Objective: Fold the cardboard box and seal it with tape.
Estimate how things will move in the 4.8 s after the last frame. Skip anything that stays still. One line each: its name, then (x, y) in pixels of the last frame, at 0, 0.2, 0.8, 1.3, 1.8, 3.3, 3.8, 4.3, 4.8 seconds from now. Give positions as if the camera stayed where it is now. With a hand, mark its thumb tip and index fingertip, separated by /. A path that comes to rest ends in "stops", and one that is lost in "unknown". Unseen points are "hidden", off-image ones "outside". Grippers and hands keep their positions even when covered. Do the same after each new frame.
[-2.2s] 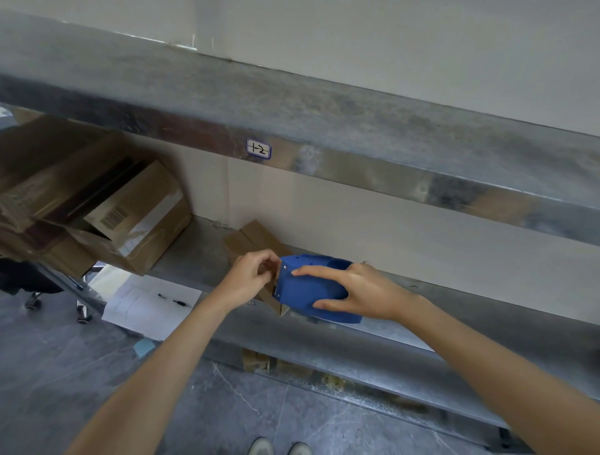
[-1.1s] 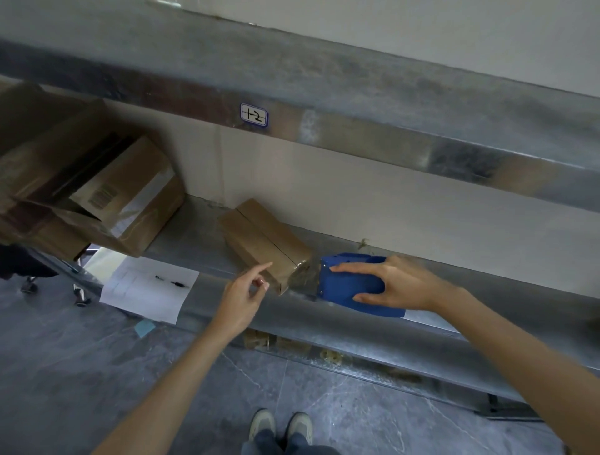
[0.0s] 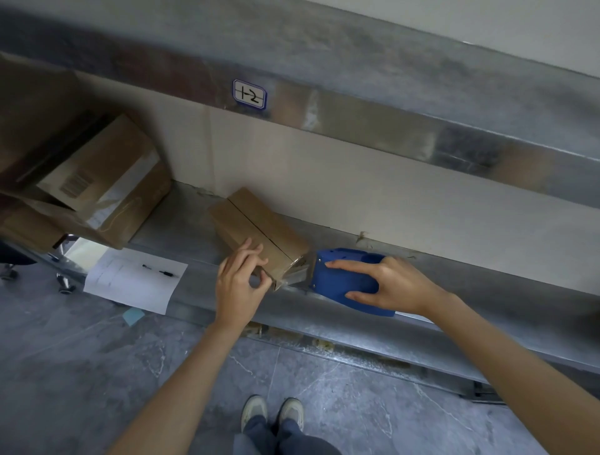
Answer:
small brown cardboard box: (259, 235) (260, 233) (259, 232) (252, 238) (234, 235) (245, 226) (243, 228) (236, 232) (233, 229)
blue tape dispenser: (353, 281) (352, 280) (351, 282) (346, 281) (319, 268) (321, 244) (338, 245) (334, 246) (342, 243)
left hand: (262, 275)/(263, 269) (259, 272)/(263, 256) (273, 288)/(267, 254) (278, 284)/(262, 254) (259, 282)/(243, 241) (258, 281)/(246, 243) (258, 282)/(246, 242) (254, 284)/(244, 244) (253, 279)/(246, 245)
right hand: (347, 289)/(329, 257) (346, 288)/(328, 256) (344, 290)/(325, 255) (338, 297)/(318, 260) (315, 284)/(289, 249) (303, 258)/(296, 222) (326, 250)/(336, 217) (326, 253)/(340, 216) (275, 274)/(266, 240)

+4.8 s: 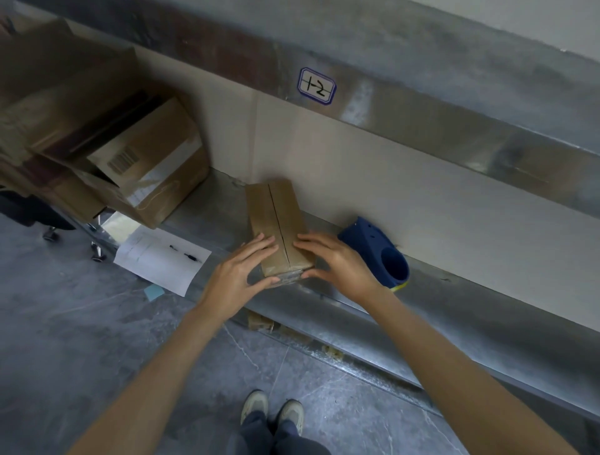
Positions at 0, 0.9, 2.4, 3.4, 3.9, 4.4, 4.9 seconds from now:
small brown cardboard box: (279, 230) (279, 230) (281, 226) (278, 233) (254, 224) (255, 217) (256, 217)
left hand: (278, 278)/(276, 243) (265, 267)/(276, 242) (282, 283)/(276, 244) (243, 268)/(244, 238) (238, 265)/(227, 218) (226, 224)/(228, 203) (265, 249)/(262, 224)
right hand: (301, 276)/(296, 240) (308, 254)/(299, 242) (303, 277)/(297, 242) (270, 279)/(274, 255) (287, 247)/(291, 217) (296, 269)/(305, 232) (295, 266)/(303, 240)

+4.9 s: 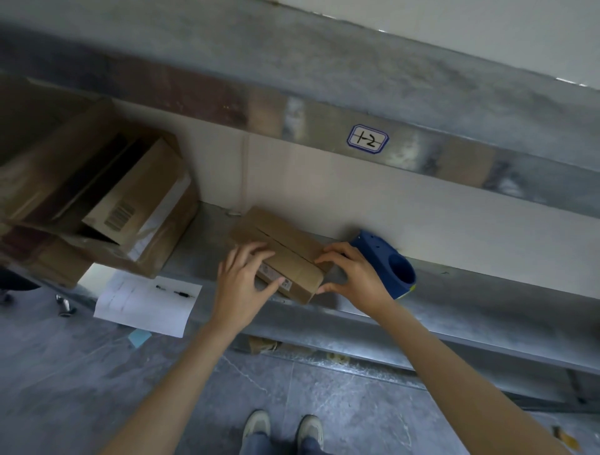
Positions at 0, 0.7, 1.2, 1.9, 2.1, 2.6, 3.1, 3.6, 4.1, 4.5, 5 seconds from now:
small brown cardboard box: (279, 253) (299, 263) stops
blue tape dispenser: (384, 265) (376, 267) (381, 267) (390, 254) (390, 255) (367, 294) (369, 305) (379, 300) (413, 304) (416, 292) (418, 291)
left hand: (282, 279)/(273, 255) (287, 282)/(259, 253) (274, 308)/(247, 277) (275, 298)/(256, 266) (289, 283)/(278, 255) (302, 282)/(312, 256) (300, 295)/(318, 284) (299, 283)/(309, 282) (273, 295)/(277, 297) (292, 300)/(290, 277) (296, 299)/(301, 279)
right hand: (315, 291)/(316, 263) (375, 264)/(375, 237) (370, 282)/(362, 247) (371, 261)/(364, 229) (373, 257)/(365, 226) (361, 303)/(338, 277) (367, 314)/(341, 286) (375, 306)/(350, 281) (408, 309)/(384, 283) (410, 295)/(391, 271) (411, 295)/(393, 270)

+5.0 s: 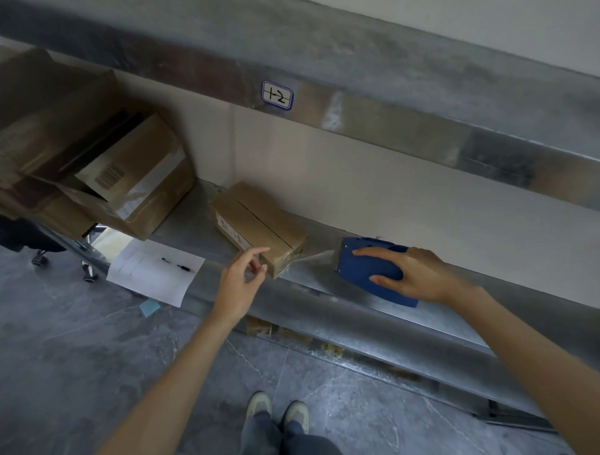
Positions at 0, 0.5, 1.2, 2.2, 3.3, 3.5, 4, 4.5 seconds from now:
small brown cardboard box: (258, 229) (258, 229) (256, 219) (257, 223) (242, 225) stops
blue tape dispenser: (378, 270) (374, 268) (369, 264) (373, 266) (335, 261) (339, 268) (329, 262) (321, 256)
left hand: (264, 269)/(270, 250) (268, 265)/(266, 253) (262, 255)/(263, 250) (260, 263)/(264, 247) (244, 278)/(245, 246) stops
right hand: (372, 274)/(355, 248) (369, 273)/(353, 246) (364, 269)/(351, 243) (368, 271)/(352, 244) (332, 265)/(311, 241) (336, 275)/(316, 248) (323, 269)/(307, 243) (307, 277)/(294, 251)

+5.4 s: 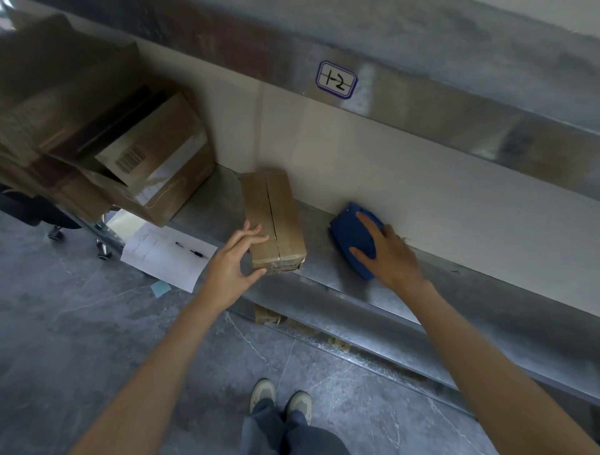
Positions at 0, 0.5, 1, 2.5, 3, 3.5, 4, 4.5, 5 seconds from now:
left hand: (267, 272)/(267, 236) (271, 273)/(268, 235) (275, 266)/(269, 237) (253, 257)/(267, 238) (276, 265)/(268, 238) (276, 265)/(267, 241) (263, 274)/(266, 235) (270, 268)/(268, 233) (279, 268)/(273, 237)
right hand: (353, 245)/(361, 211) (289, 275)/(287, 233) (289, 262)/(289, 236) (303, 249)/(290, 236) (286, 267)/(291, 241) (291, 267)/(292, 241) (296, 266)/(291, 240) (289, 264)/(292, 238) (305, 254)/(294, 235)

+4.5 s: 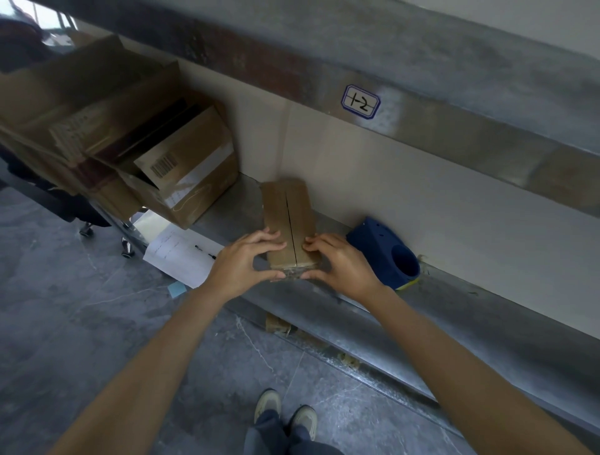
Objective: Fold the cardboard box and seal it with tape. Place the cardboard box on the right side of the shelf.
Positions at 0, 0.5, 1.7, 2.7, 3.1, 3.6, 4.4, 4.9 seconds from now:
small brown cardboard box: (290, 227) (290, 228) (288, 235) (289, 228) (288, 230) (288, 233) (411, 242) outside
left hand: (285, 275)/(285, 242) (293, 276)/(290, 245) (269, 247)/(264, 210) (273, 243)/(270, 197) (267, 241)/(265, 194) (241, 232)/(244, 197) (306, 216)/(313, 184) (457, 282)/(463, 243)
right hand: (304, 273)/(308, 247) (320, 264)/(310, 245) (295, 263)/(331, 229) (289, 253)/(326, 218) (294, 258)/(332, 226) (299, 260)/(326, 231) (422, 281)/(470, 251) outside

